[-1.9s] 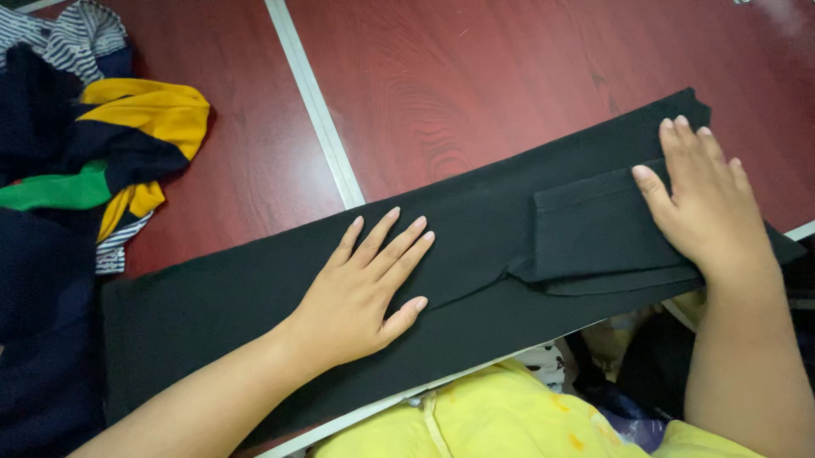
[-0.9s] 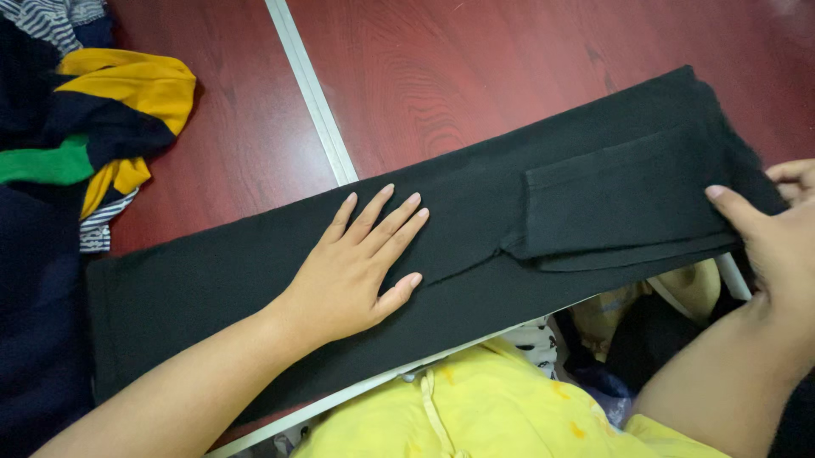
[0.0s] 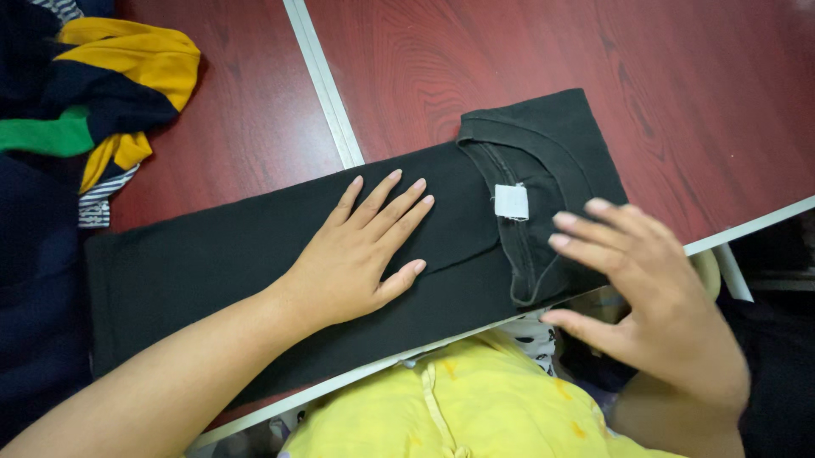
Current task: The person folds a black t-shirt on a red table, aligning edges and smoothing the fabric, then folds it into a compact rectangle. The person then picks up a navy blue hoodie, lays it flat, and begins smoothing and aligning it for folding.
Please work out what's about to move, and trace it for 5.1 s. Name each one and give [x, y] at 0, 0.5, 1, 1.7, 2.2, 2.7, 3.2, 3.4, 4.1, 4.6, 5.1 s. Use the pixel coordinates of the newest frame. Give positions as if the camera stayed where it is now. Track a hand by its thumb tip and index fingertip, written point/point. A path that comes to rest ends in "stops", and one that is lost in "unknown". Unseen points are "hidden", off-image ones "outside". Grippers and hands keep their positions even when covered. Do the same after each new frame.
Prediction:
black t-shirt: [395, 254] [395, 254] [386, 231] [386, 232] [361, 204] [361, 204] [361, 204] [361, 204] [361, 204] [362, 199] [354, 199]
left hand: [419, 268]/[427, 197] [407, 266]/[424, 196] [519, 100]/[505, 90] [523, 101]/[519, 91] [520, 233]/[505, 128] [515, 246]/[503, 134] [516, 245]/[507, 137] [513, 246]/[506, 136] [514, 243]/[542, 161] [510, 245]/[539, 168] [510, 243]/[535, 162]
right hand: [548, 317]/[562, 240] [578, 297]/[564, 233] [621, 274]/[591, 226] [636, 270]/[610, 223] [621, 236]/[611, 191] [551, 205]/[553, 144] [556, 211]/[559, 155] [569, 244]/[578, 180] [563, 76]/[547, 72] [539, 101]/[550, 103] [538, 86]/[541, 93]

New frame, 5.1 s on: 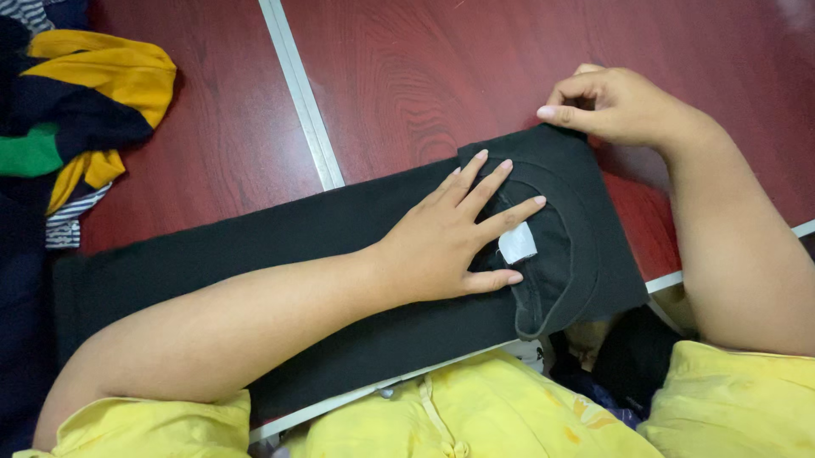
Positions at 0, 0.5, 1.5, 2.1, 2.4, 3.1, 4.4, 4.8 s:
black t-shirt: [359, 237] [378, 272] [394, 271] [385, 249] stops
left hand: [519, 281]/[542, 200] [473, 156]/[475, 123] [486, 173]/[500, 135] [503, 203]/[516, 154] [533, 269]/[560, 216] [541, 340]/[579, 303] [526, 335]/[562, 244] [523, 334]/[560, 247]
right hand: [542, 118]/[545, 123] [563, 131]/[552, 125] [556, 142]/[555, 130] [603, 128]/[599, 98] [660, 311]/[653, 233] [621, 304]/[609, 251] [566, 230]/[561, 179] [591, 231]/[570, 189]

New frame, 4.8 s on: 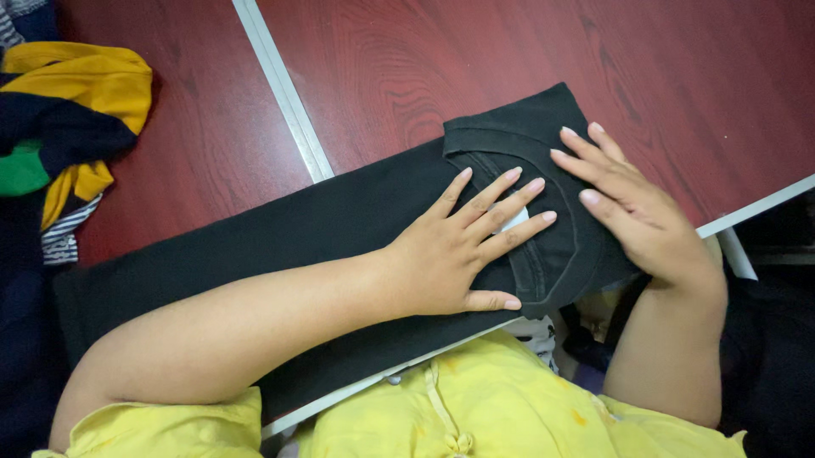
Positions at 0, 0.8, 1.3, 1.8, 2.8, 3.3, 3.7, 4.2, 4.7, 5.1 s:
black t-shirt: [354, 239] [348, 246] [370, 240] [376, 229] [310, 287] [316, 277] [323, 277] [321, 249] [321, 249] [321, 235]
left hand: [517, 309]/[550, 218] [515, 316]/[551, 223] [507, 300]/[525, 203] [514, 250]/[514, 163] [363, 170]/[328, 105] [359, 157]/[366, 128] [364, 165]/[377, 159] [457, 291]/[474, 240] [450, 307]/[490, 260] [431, 279]/[456, 247]
right hand: [582, 200]/[558, 158] [615, 191]/[614, 161] [649, 216]/[670, 193] [655, 198]/[650, 148] [462, 302]/[403, 269] [492, 292]/[432, 245] [497, 281]/[438, 247] [478, 203]/[428, 162] [436, 164]/[394, 130] [445, 86]/[419, 69]

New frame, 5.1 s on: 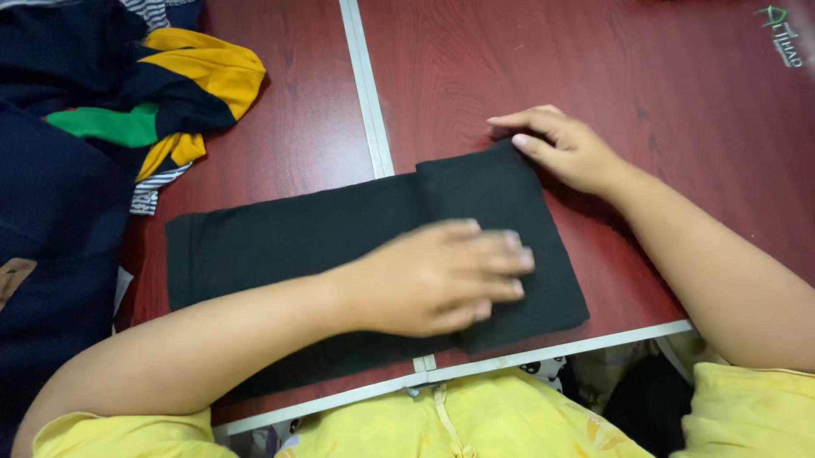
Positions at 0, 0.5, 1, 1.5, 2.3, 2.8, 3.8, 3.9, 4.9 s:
black t-shirt: [379, 248] [388, 271] [389, 269] [390, 267] [388, 285] [388, 285] [388, 285] [388, 285] [382, 263]
left hand: [483, 307]/[513, 282] [442, 177]/[430, 175] [438, 174]/[424, 175] [434, 171]/[420, 173] [487, 276]/[506, 210] [466, 245]/[488, 189] [467, 233]/[485, 174] [466, 232]/[483, 172] [490, 314]/[484, 227]
right hand: [516, 141]/[494, 122] [519, 155]/[512, 152] [520, 147]/[521, 150] [513, 142]/[511, 139] [505, 274]/[510, 205] [527, 359]/[495, 321] [522, 303]/[503, 244] [506, 280]/[493, 217] [527, 227]/[558, 206]

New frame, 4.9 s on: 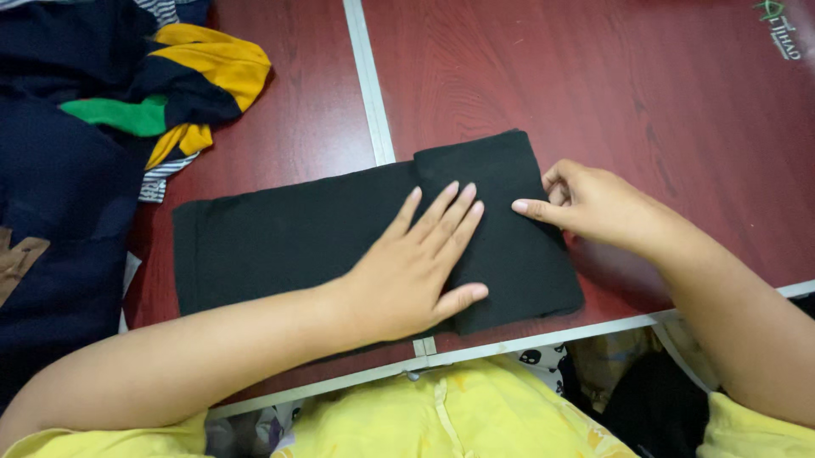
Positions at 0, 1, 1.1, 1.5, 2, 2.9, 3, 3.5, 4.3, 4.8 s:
black t-shirt: [373, 244] [427, 215] [431, 216] [441, 215] [362, 240] [371, 239] stops
left hand: [478, 292]/[472, 206] [524, 271]/[511, 180] [526, 271]/[511, 181] [460, 253]/[447, 183] [357, 248]/[334, 183] [395, 287]/[362, 190] [393, 288]/[365, 191] [391, 291]/[366, 193] [389, 286]/[366, 190] [366, 244]/[350, 173]
right hand: [516, 209]/[547, 190] [598, 255]/[620, 244] [593, 250]/[615, 230] [552, 263]/[603, 241] [444, 323]/[444, 301] [424, 235]/[387, 172] [429, 192]/[399, 139] [432, 132]/[422, 132] [479, 107]/[487, 101] [643, 172]/[638, 147]

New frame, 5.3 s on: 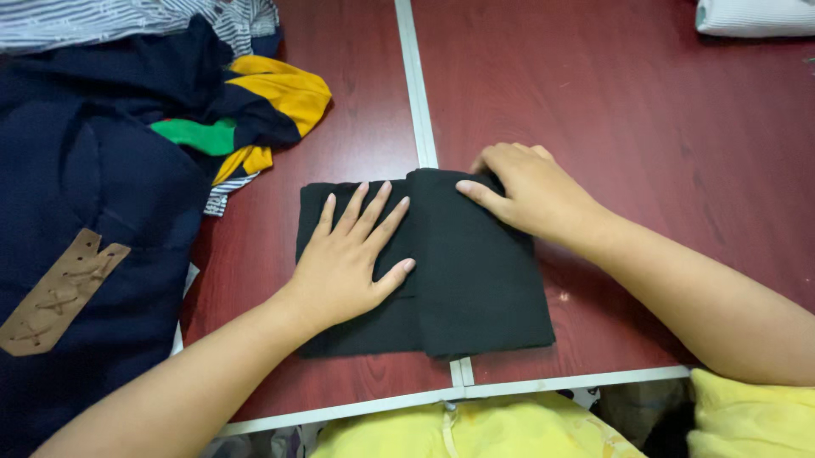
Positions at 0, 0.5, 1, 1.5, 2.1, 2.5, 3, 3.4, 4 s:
black t-shirt: [423, 265] [423, 264] [420, 261] [416, 263] [420, 266] [452, 231] [466, 251] [458, 247] [458, 247]
left hand: [407, 267]/[403, 199] [410, 269]/[404, 196] [407, 266]/[399, 193] [397, 254]/[392, 192] [396, 254]/[389, 191] [428, 331]/[459, 273] [412, 333]/[435, 255] [403, 282]/[407, 219] [419, 311]/[410, 226]
right hand: [462, 183]/[481, 175] [468, 167]/[495, 186] [464, 184]/[474, 148] [430, 330]/[413, 215] [453, 233]/[445, 176] [509, 217]/[552, 214] [566, 285]/[495, 239] [528, 297]/[495, 233] [507, 261]/[492, 191]

